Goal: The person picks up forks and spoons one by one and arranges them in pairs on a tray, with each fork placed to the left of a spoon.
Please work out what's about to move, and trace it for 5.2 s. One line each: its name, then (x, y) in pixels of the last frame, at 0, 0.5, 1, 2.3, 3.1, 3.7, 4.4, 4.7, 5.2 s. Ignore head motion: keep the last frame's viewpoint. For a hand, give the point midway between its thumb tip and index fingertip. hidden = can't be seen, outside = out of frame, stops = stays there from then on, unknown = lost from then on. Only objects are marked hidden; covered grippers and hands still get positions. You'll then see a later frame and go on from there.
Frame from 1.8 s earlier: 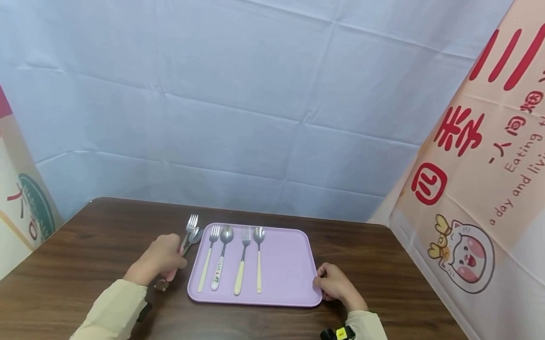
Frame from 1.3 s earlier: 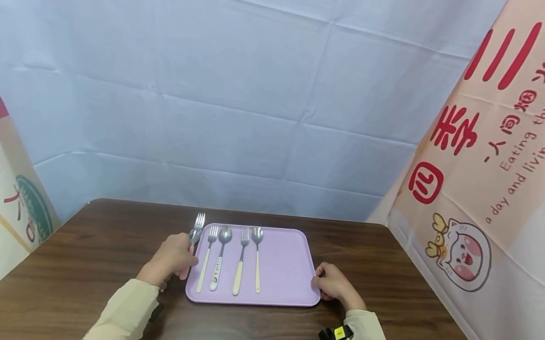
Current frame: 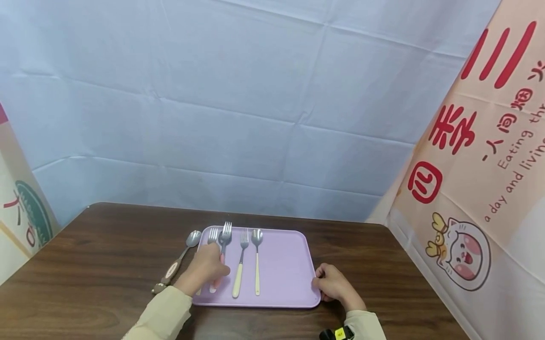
pink-handled fork: (222, 254) (235, 255) (242, 257) (256, 260) (266, 260) (274, 264) stops
left hand: (228, 269) (240, 271) (247, 272) (259, 273) (272, 274) (279, 276) (282, 280) (278, 277) (266, 277)

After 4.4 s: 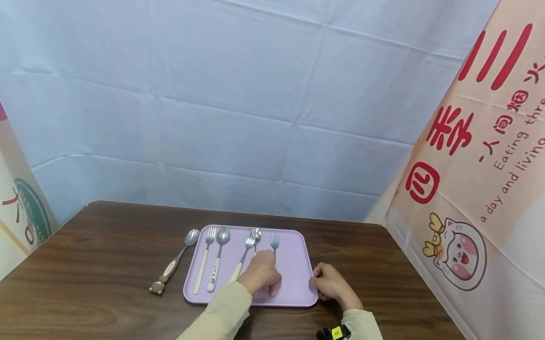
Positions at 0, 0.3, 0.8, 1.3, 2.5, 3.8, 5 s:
left hand: (280, 279) (276, 276) (264, 277) (261, 278) (264, 274) (260, 276) (259, 276)

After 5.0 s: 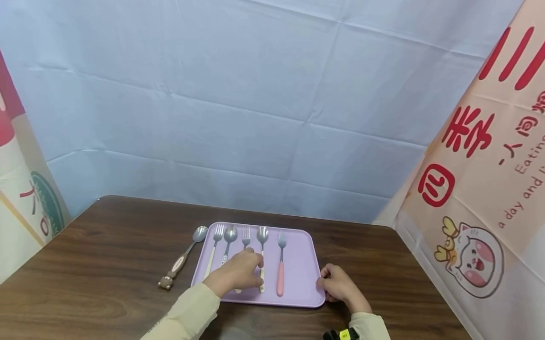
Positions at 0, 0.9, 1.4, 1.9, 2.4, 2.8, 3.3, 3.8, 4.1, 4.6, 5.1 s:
left hand: (266, 275) (257, 271) (239, 267) (223, 264) (208, 262) (201, 263) (192, 265) (187, 265) stops

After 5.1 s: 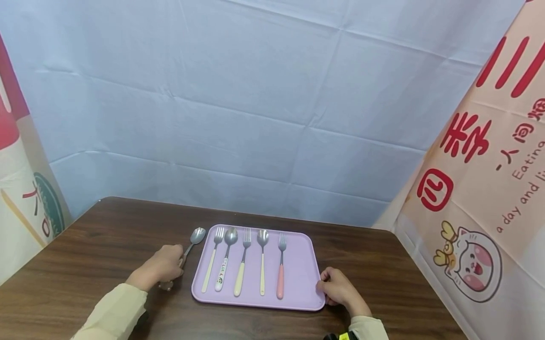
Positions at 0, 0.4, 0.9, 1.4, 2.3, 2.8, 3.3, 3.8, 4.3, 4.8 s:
spoon with brown bear handle: (183, 258) (183, 257) (181, 252) (180, 253) (194, 253) (202, 251) (213, 251) (223, 253) (232, 254) (244, 259)
left hand: (186, 266) (184, 265) (183, 258) (183, 259) (197, 261) (206, 258) (218, 259) (227, 261) (237, 263) (248, 267)

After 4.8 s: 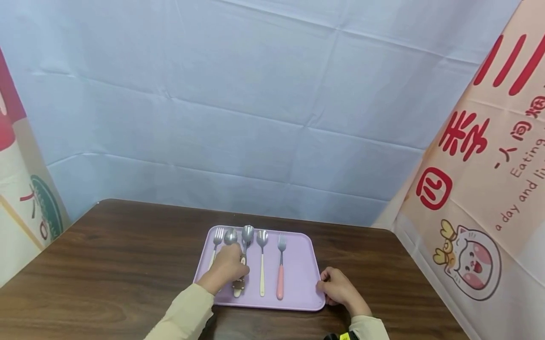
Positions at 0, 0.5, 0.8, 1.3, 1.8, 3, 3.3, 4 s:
spoon with brown bear handle: (244, 259) (252, 259) (258, 259) (270, 260) (279, 262) (296, 264) stops
left hand: (247, 266) (257, 266) (262, 265) (274, 267) (285, 270) (304, 273) stops

